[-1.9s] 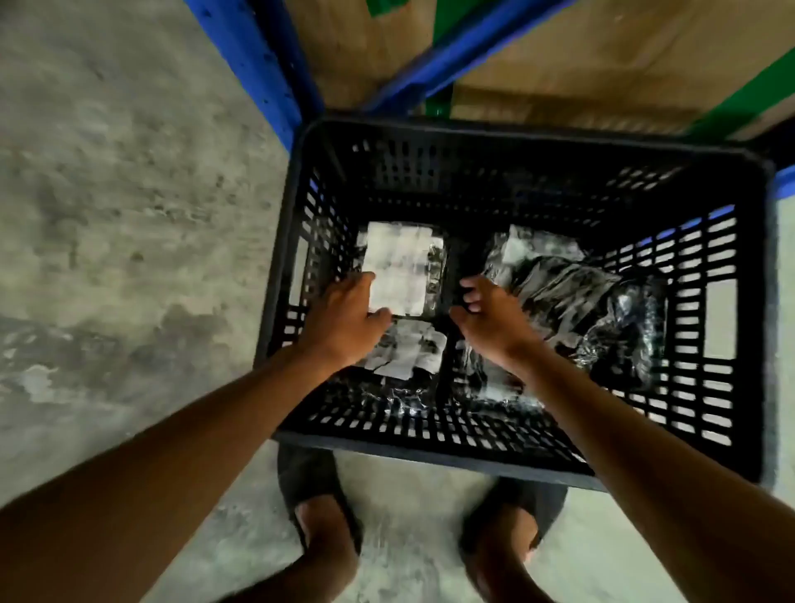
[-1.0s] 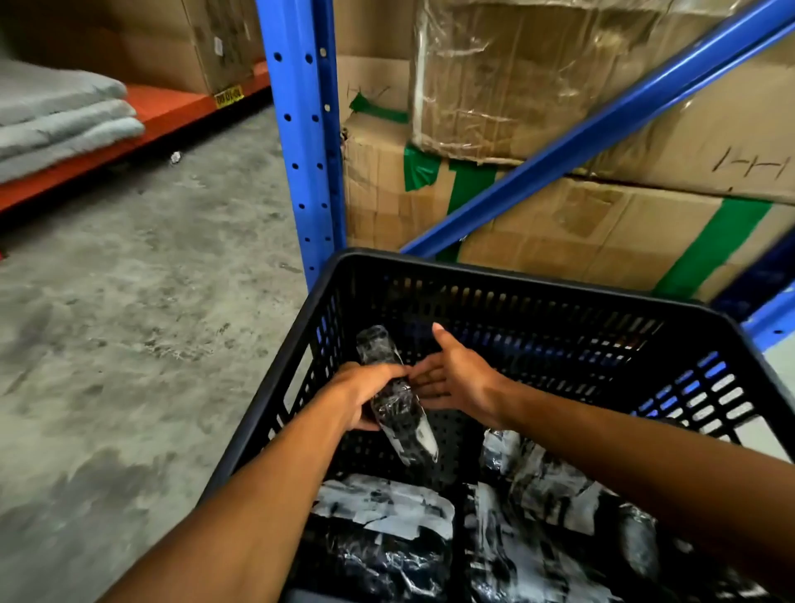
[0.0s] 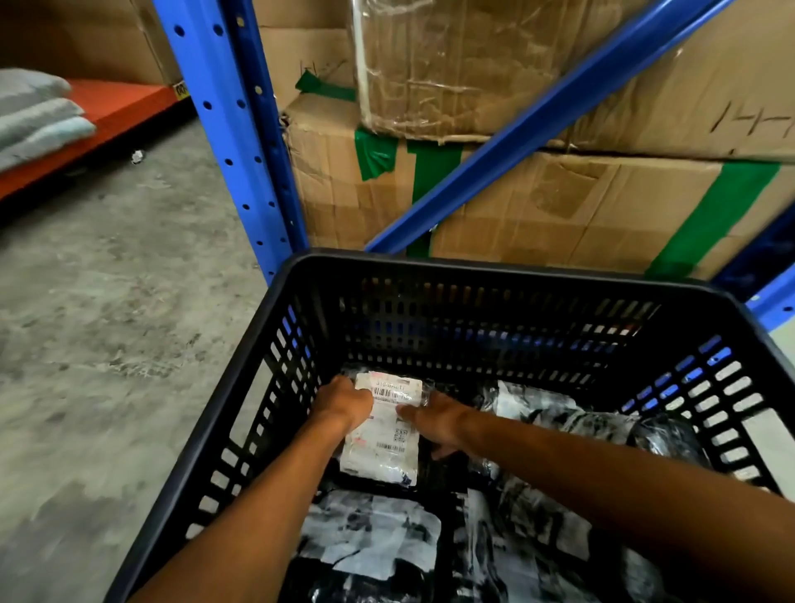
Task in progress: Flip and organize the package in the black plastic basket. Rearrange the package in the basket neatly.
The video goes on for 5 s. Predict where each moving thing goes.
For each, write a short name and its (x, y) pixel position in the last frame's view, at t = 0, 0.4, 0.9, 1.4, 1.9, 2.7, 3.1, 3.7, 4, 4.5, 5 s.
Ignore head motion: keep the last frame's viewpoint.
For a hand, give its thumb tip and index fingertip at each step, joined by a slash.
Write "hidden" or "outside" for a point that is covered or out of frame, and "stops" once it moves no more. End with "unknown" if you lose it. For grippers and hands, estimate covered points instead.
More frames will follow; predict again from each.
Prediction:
small black package with white label: (383, 429) (378, 432) (369, 484) (369, 484) (369, 484) (369, 484) (369, 484) (369, 484) (369, 484) (369, 484) hidden
black package with scribbled label: (574, 497) (574, 497) (583, 497) (445, 429) (428, 400) (425, 432) (490, 426) (385, 404) (382, 408) (381, 410) (369, 472)
left hand: (358, 393)/(354, 391) (380, 403)/(372, 397) (573, 445)/(577, 453) (462, 418)/(434, 373) (437, 385)/(418, 383) (449, 420)/(453, 352) (454, 373)/(411, 381) (378, 397)/(351, 350) (374, 404)/(350, 366) (366, 409)/(354, 363) (314, 551)/(368, 480)
right hand: (397, 404)/(419, 396) (423, 418)/(427, 423) (574, 399)/(592, 410) (499, 338)/(513, 357) (469, 358)/(484, 362) (446, 418)/(428, 345) (498, 378)/(505, 389) (396, 415)/(416, 438) (405, 421)/(420, 439) (412, 448)/(429, 448) (403, 536)/(388, 513)

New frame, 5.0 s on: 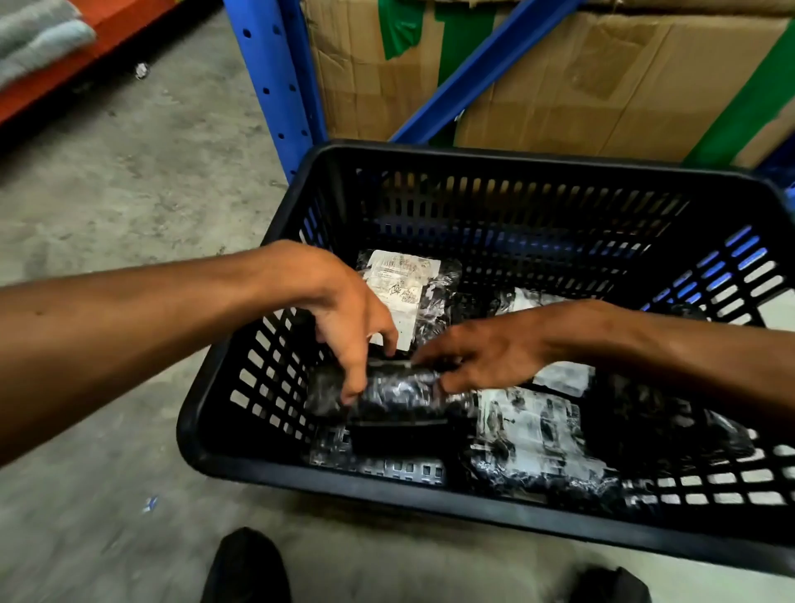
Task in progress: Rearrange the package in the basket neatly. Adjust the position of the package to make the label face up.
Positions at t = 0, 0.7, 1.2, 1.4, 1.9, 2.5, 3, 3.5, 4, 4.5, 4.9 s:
black package with large white label: (391, 400) (434, 289) (405, 284) (394, 282) stops
black package with QR code label: (547, 342) (547, 342) (547, 342) (547, 342) (547, 342) (559, 330) (533, 300) (592, 268) (556, 310) (547, 322) (545, 323)
left hand: (349, 400)/(392, 357) (399, 265)/(389, 229) (387, 214)/(364, 212) (396, 263)/(372, 237) (397, 249)/(381, 225) (534, 328)/(529, 336) (577, 322)/(529, 295) (536, 256)/(564, 268) (524, 295)/(501, 292) (532, 318)/(519, 307) (502, 421)/(471, 419)
right hand: (425, 392)/(411, 381) (485, 222)/(466, 232) (438, 252)/(452, 239) (416, 269)/(435, 267) (434, 257)/(451, 271) (569, 307)/(564, 314) (576, 227)/(555, 269) (589, 235)/(580, 267) (564, 278)/(585, 284) (545, 326)/(552, 307) (553, 448)/(601, 466)

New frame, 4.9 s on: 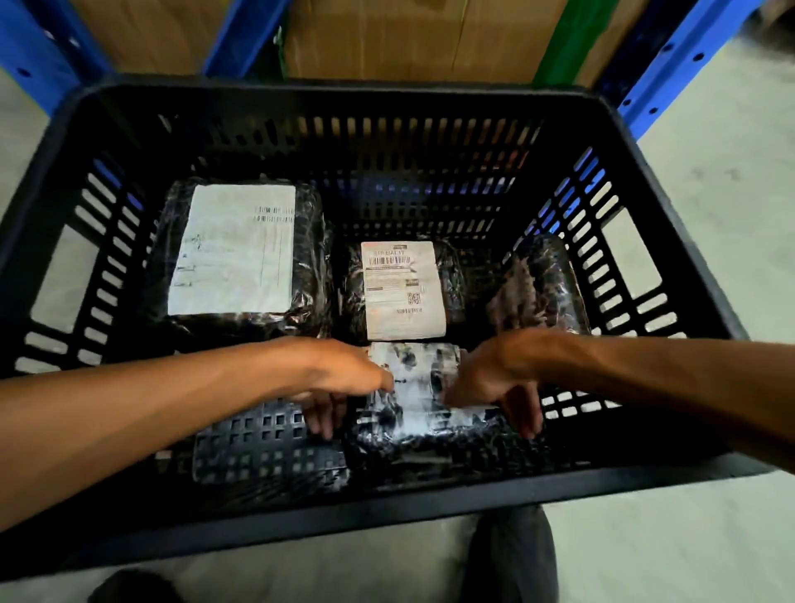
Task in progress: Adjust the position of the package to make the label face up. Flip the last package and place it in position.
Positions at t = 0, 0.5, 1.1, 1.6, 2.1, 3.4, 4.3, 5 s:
black package with layered white labels: (422, 404) (412, 346) (412, 248) (406, 252) (407, 285) stops
black package with printed barcode label: (540, 301) (540, 301) (540, 301) (540, 301) (557, 321) (464, 188) (404, 163) (414, 237)
left hand: (392, 384)/(365, 386) (401, 353)/(377, 309) (383, 205)/(357, 221) (386, 277)/(373, 256) (501, 308)/(504, 305) (391, 149)/(374, 155) (369, 192)/(374, 170) (395, 266)/(377, 248)
right hand: (446, 398)/(493, 401) (460, 362)/(458, 318) (436, 211)/(447, 205) (436, 264)/(440, 221) (504, 264)/(508, 254) (483, 139)/(473, 170) (464, 169)/(445, 191) (417, 219)/(441, 203)

